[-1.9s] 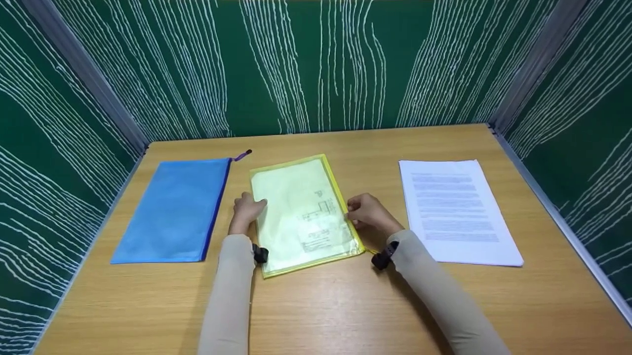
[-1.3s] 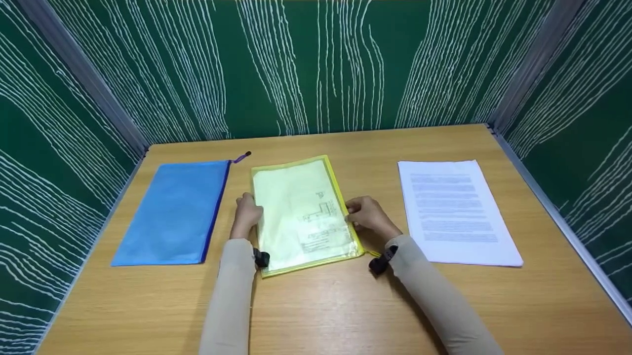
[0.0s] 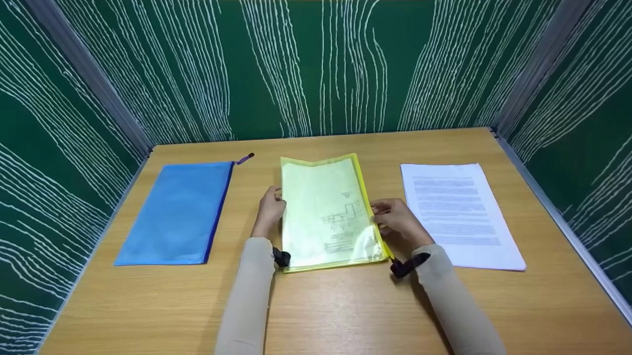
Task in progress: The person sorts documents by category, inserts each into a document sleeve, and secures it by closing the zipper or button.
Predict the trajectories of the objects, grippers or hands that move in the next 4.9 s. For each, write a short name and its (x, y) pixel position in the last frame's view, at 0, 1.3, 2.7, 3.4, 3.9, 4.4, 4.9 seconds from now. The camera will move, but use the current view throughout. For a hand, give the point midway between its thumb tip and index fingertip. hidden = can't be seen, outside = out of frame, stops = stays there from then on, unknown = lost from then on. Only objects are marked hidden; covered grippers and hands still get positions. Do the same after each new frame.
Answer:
yellow zip document sleeve: (329, 212) (355, 210) stops
left hand: (295, 192) (323, 196) (316, 188) (279, 190) (250, 193) (233, 200) (229, 203)
right hand: (383, 210) (413, 210) (412, 209) (436, 193) (462, 189) (480, 194) (488, 200)

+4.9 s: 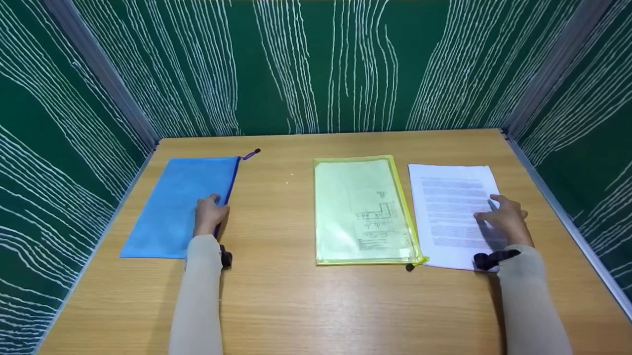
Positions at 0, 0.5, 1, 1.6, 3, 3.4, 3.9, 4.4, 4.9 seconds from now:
blue zip document sleeve: (186, 206) (186, 207) (187, 207) (187, 208) (229, 210) (239, 210) (251, 209) (254, 208) (258, 210)
stack of white printed papers: (463, 216) (463, 216) (460, 216) (464, 215) (463, 200) (454, 194) (431, 193) (406, 198) (379, 198)
left hand: (235, 199) (239, 199) (240, 199) (241, 198) (279, 198) (287, 197) (296, 194) (299, 194) (305, 195)
right hand: (498, 204) (505, 209) (519, 203) (524, 199) (525, 183) (511, 179) (485, 178) (457, 180) (430, 180)

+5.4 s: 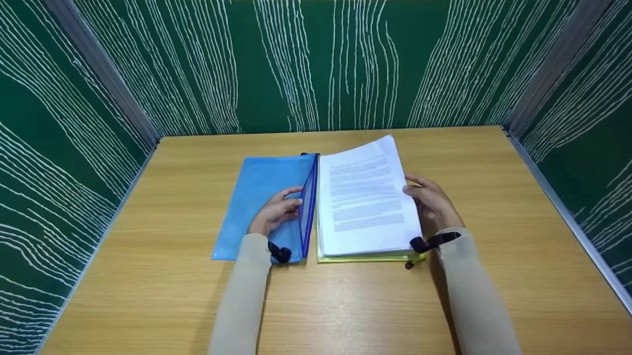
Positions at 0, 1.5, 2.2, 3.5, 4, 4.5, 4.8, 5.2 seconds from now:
stack of white printed papers: (366, 200) (355, 206) (353, 202) (345, 203) (341, 204) (338, 205) (335, 204) (332, 204)
right hand: (415, 180) (405, 188) (404, 187) (391, 189) (384, 191) (379, 192) (374, 192) (367, 191)

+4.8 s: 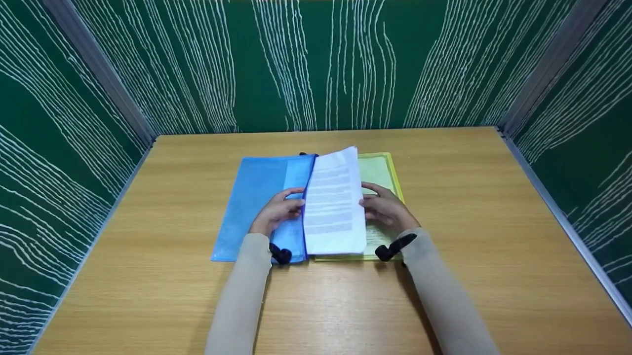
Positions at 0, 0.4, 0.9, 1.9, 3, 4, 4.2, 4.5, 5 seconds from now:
blue zip document sleeve: (268, 207) (267, 207) (268, 207) (268, 208) (275, 209) (278, 212) stops
stack of white printed papers: (333, 203) (329, 203) (327, 203) (320, 205) (317, 206) (317, 209) (317, 211) (317, 211) hidden
left hand: (318, 194) (318, 193) (317, 194) (318, 193) (324, 195) (326, 198) (327, 198) (327, 199) (330, 203)
right hand: (372, 191) (365, 191) (360, 191) (346, 195) (334, 200) (329, 206) (329, 206) (330, 206) (338, 201)

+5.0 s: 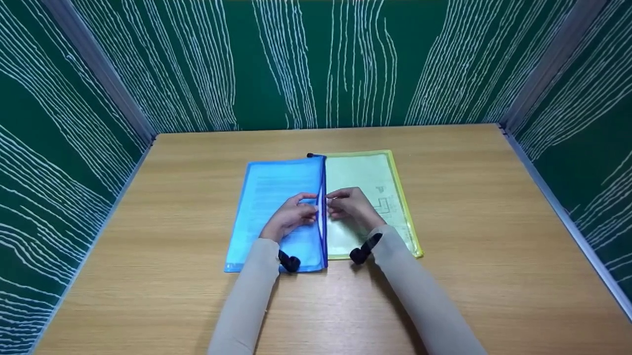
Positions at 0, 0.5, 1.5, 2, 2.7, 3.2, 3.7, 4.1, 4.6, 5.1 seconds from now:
left hand: (331, 201) (333, 198) (324, 175) unknown
right hand: (339, 199) (350, 193) (363, 175) (358, 169) (334, 158) (346, 158) (355, 159) (354, 164) (355, 172) (349, 176)

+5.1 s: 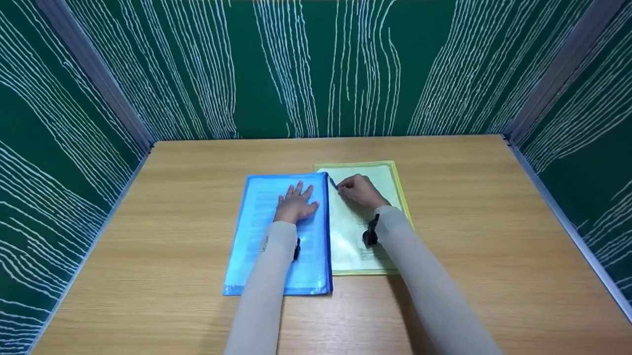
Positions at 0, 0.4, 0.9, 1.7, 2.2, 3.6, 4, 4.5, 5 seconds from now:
right hand: (351, 187) (353, 189) (355, 192) (357, 198) (355, 202) (357, 219) (359, 225) (361, 231) (367, 237)

